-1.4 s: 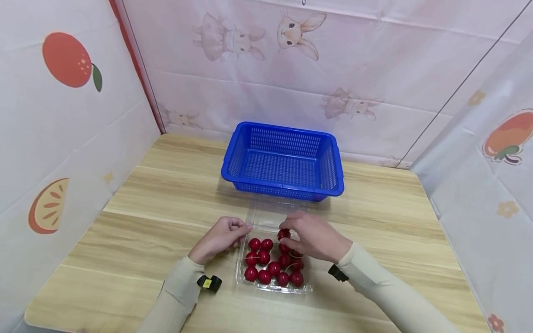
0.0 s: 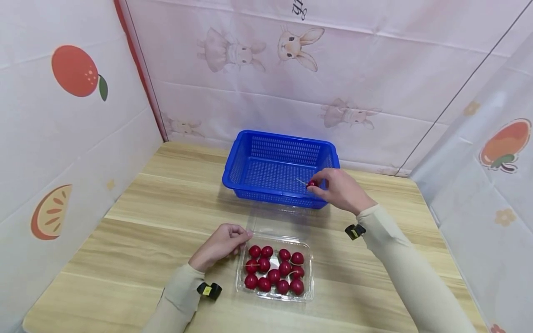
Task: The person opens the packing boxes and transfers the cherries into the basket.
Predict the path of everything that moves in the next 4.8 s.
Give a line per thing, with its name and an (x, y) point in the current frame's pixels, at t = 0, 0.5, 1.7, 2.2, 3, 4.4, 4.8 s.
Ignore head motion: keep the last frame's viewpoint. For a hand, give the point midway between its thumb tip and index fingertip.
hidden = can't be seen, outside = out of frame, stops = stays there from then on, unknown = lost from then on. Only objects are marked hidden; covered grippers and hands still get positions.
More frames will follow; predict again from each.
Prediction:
right hand: (304, 188) (308, 182) (305, 192) (306, 194) (305, 191) (286, 216) (281, 237)

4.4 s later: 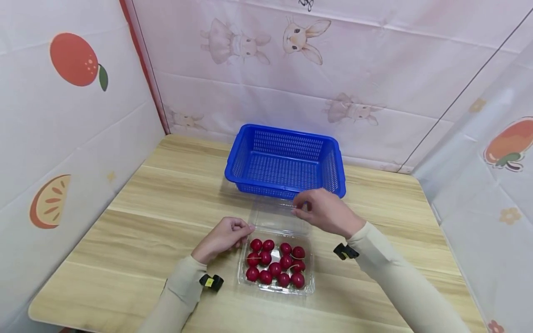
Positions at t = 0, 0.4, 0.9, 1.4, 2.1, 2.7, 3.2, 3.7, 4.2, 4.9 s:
red cherry: (286, 248) (286, 248) (286, 248) (286, 248) (283, 249) (282, 249) (283, 248) (286, 237) (295, 213) (310, 185)
right hand: (288, 212) (282, 232) (280, 245) (281, 252) (277, 252) (278, 252) (280, 253) (281, 243) (288, 218) (303, 188)

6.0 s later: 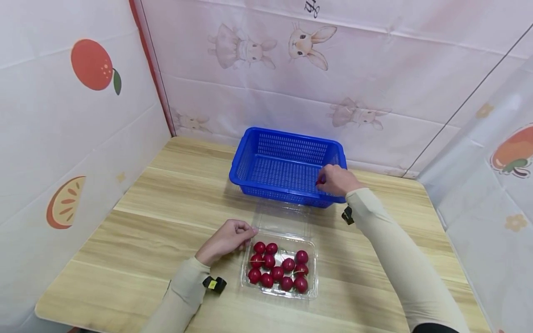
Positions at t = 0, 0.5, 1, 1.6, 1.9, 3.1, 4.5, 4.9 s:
right hand: (314, 187) (312, 190) (311, 192) (311, 192) (311, 191) (300, 189) (279, 257) (280, 264)

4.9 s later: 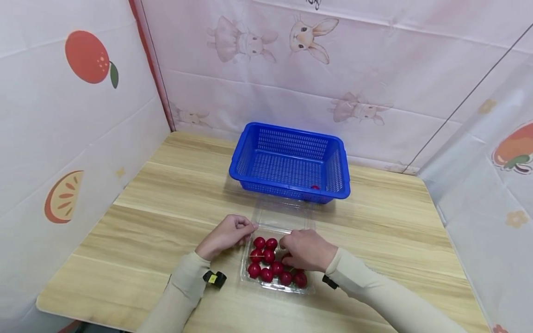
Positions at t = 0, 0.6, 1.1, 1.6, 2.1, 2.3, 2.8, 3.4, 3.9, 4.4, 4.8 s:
red cherry: (286, 260) (286, 261) (286, 259) (288, 253) (291, 242) (295, 236) (299, 220) (311, 190) (318, 179) (321, 179) hidden
right hand: (280, 260) (282, 262) (282, 261) (285, 259) (288, 249) (291, 242) (294, 225) (303, 195) (311, 184) (314, 184) (317, 185)

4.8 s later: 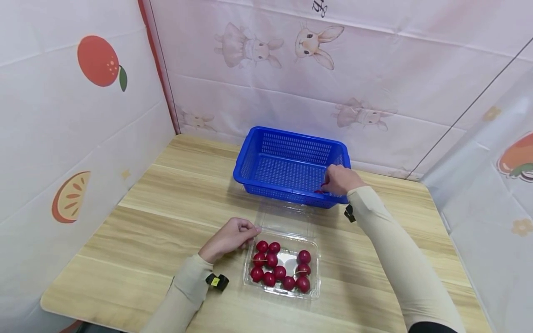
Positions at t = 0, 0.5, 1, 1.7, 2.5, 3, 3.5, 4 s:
right hand: (320, 189) (321, 188) (322, 191) (324, 191) (298, 214) (294, 237) (293, 246) (295, 257)

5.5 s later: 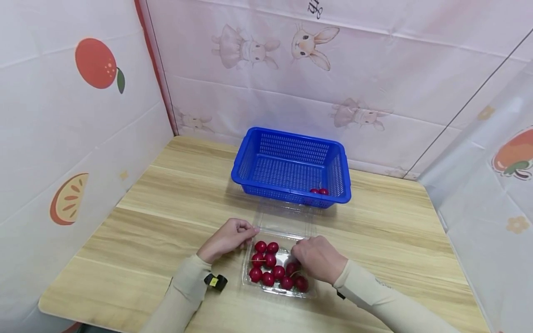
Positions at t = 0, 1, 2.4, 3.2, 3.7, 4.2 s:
red cherry: hidden (299, 243) (316, 194) (321, 178) hidden hidden
right hand: (296, 262) (296, 249) (307, 200) (313, 186) (312, 190) (311, 191)

